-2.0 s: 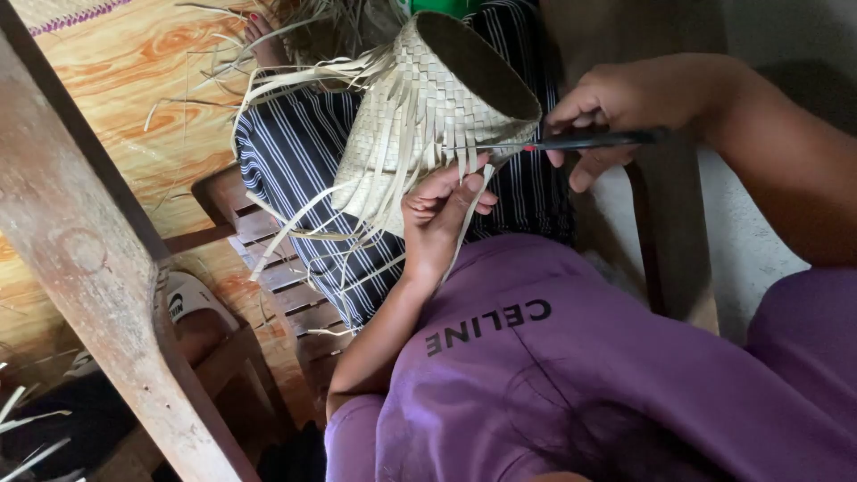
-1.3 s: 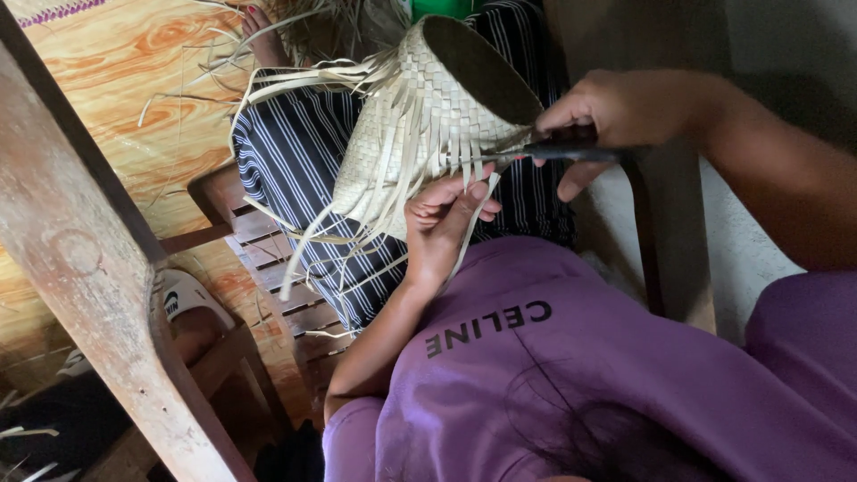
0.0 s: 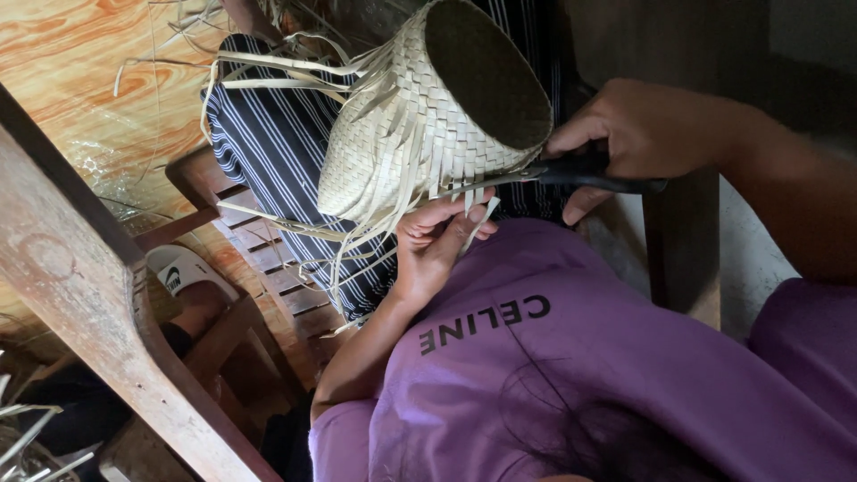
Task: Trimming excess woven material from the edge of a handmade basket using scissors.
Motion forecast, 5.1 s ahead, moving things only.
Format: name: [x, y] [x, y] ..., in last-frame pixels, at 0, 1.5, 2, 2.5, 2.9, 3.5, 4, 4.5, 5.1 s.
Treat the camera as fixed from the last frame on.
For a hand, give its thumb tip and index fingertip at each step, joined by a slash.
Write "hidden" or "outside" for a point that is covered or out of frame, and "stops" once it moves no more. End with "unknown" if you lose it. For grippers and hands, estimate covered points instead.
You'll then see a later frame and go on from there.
woven straw basket: [431, 115] [408, 109] [395, 112] [381, 139] [392, 140] [412, 139] [422, 140] [428, 134] [428, 131]
black-handled scissors with red pivot: [542, 173] [454, 58] [443, 58] [455, 121] [474, 125] [618, 176] [544, 183] [541, 189] [535, 191]
bunch of straw strip ends: hidden hidden hidden [398, 248] [431, 232] [449, 230] [443, 233] [451, 233] [451, 232]
right hand: [568, 229]/[589, 195] [467, 141]/[454, 87] [456, 142]/[451, 86] [473, 181]/[433, 118] [499, 175]/[455, 126] [658, 238]/[628, 203] [575, 249]/[587, 204] [562, 251]/[586, 215] [563, 248]/[575, 214]

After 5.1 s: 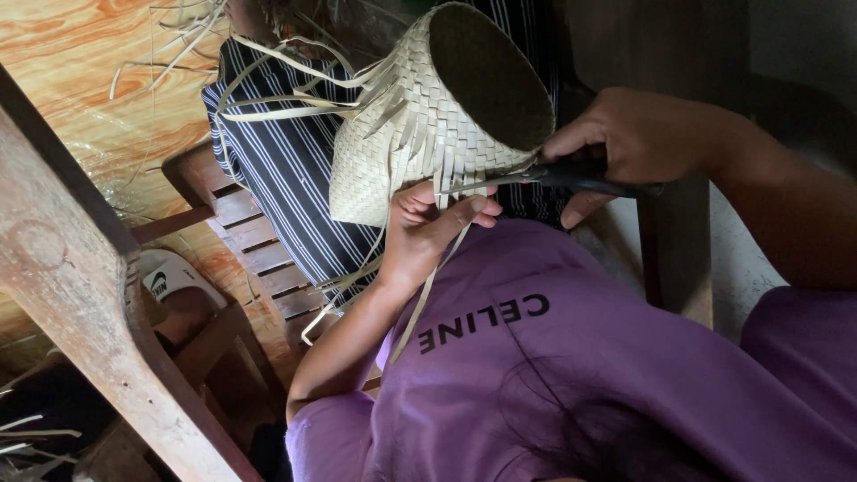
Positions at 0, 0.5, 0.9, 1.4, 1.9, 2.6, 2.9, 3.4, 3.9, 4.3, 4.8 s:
black-handled scissors with red pivot: [538, 175] [540, 173] [569, 180] [592, 183] [554, 177] [544, 174] [565, 179] [592, 172] [562, 169] [554, 167] [552, 169]
right hand: [565, 230]/[576, 199] [567, 228]/[570, 201] [617, 240]/[605, 199] [627, 237]/[600, 205] [583, 231]/[565, 203] [570, 232]/[583, 201] [606, 242]/[583, 201] [629, 235]/[609, 201] [586, 227]/[576, 199] [581, 226]/[579, 195] [580, 230]/[570, 193]

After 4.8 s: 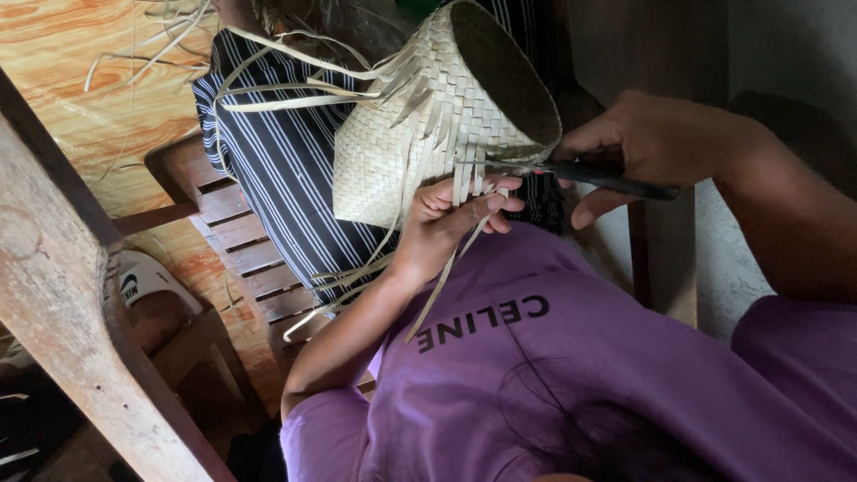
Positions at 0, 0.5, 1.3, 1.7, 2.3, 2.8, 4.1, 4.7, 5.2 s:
woven straw basket: [442, 110] [444, 111] [443, 113] [364, 68] [378, 65] [372, 58] [397, 86] [397, 94] [393, 93]
black-handled scissors with red pivot: [556, 169] [551, 168] [562, 64] outside outside outside [569, 131] [561, 153] [525, 147]
bunch of straw strip ends: [473, 206] [469, 207] [467, 211] [432, 199] [88, 253] hidden hidden hidden hidden
left hand: [499, 200]/[515, 186] [493, 199]/[506, 203] [485, 200]/[504, 192] [460, 198]/[477, 188] [113, 32]/outside [190, 132]/outside [451, 150]/[465, 150] [457, 159]/[469, 165] [457, 156]/[460, 177]
right hand: [583, 228]/[572, 192] [573, 229]/[587, 199] [537, 161]/[533, 62] [394, 86]/[388, 15] [415, 70]/[406, 6] [413, 59]/outside [594, 200]/[554, 151] [587, 207]/[566, 175] [554, 198]/[540, 170]

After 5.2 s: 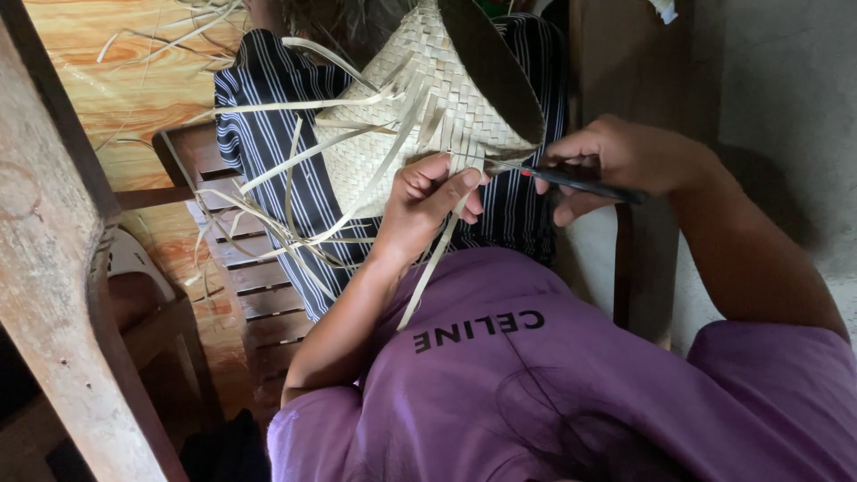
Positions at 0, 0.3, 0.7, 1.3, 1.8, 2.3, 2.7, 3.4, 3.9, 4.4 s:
black-handled scissors with red pivot: [541, 174] [532, 170] [532, 168] [555, 175] [559, 176] [565, 193] [567, 175] [532, 157] stops
bunch of straw strip ends: [459, 201] [458, 198] [457, 197] [444, 188] stops
left hand: [480, 172]/[480, 192] [480, 170]/[478, 194] [480, 169]/[479, 197] [459, 167]/[471, 172] [455, 166]/[468, 170] [451, 175]/[467, 176] [456, 181]/[472, 182] stops
right hand: [563, 225]/[552, 198] [545, 222]/[540, 193] [548, 219]/[531, 187] [579, 233]/[554, 196] [581, 223]/[554, 196] [596, 243]/[564, 211] [590, 228]/[568, 198] [555, 212]/[540, 186] stops

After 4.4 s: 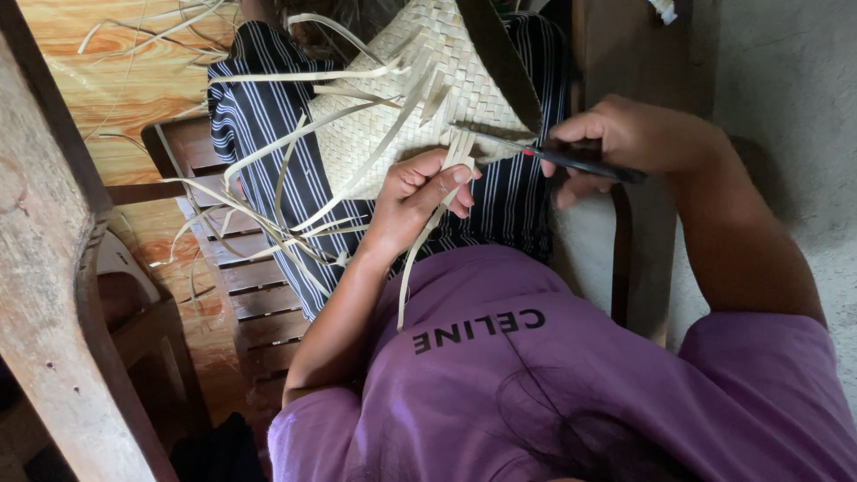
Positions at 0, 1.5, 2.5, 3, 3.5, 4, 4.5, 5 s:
black-handled scissors with red pivot: [541, 154] [541, 153] [538, 152] [576, 170] [565, 160] [539, 154] stops
right hand: [563, 207]/[550, 181] [558, 208]/[550, 183] [558, 208]/[555, 184] [605, 230]/[579, 200] [587, 210]/[574, 193] [558, 204]/[553, 183] [556, 201]/[549, 186] [551, 204]/[546, 188]

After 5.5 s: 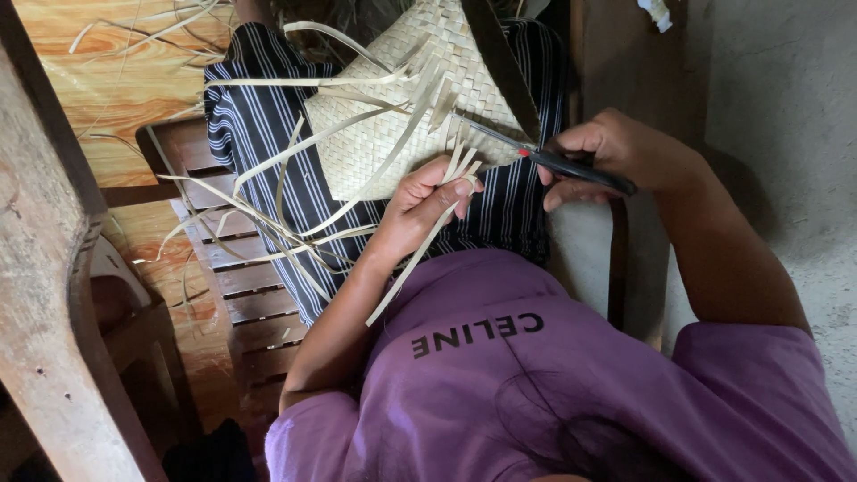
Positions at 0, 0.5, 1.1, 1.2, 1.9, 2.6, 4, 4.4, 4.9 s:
black-handled scissors with red pivot: [537, 155] [580, 177] [529, 65] [515, 58] [547, 40] [543, 67] [549, 156] [537, 149] [535, 149]
bunch of straw strip ends: [453, 195] [442, 193] [441, 191] [439, 194] [132, 24] hidden hidden hidden hidden
left hand: [470, 178]/[478, 190] [454, 179]/[465, 188] [449, 177]/[458, 190] [448, 185]/[458, 201] outside [466, 183]/[493, 164] [478, 153]/[491, 161] [474, 152]/[486, 166] [473, 154]/[484, 168]
right hand: [552, 212]/[551, 195] [613, 229]/[581, 193] [490, 133]/[507, 73] [484, 127]/[498, 72] [500, 121]/[513, 68] [504, 136]/[505, 84] [569, 213]/[566, 185] [556, 198]/[548, 175] [555, 196]/[540, 173]

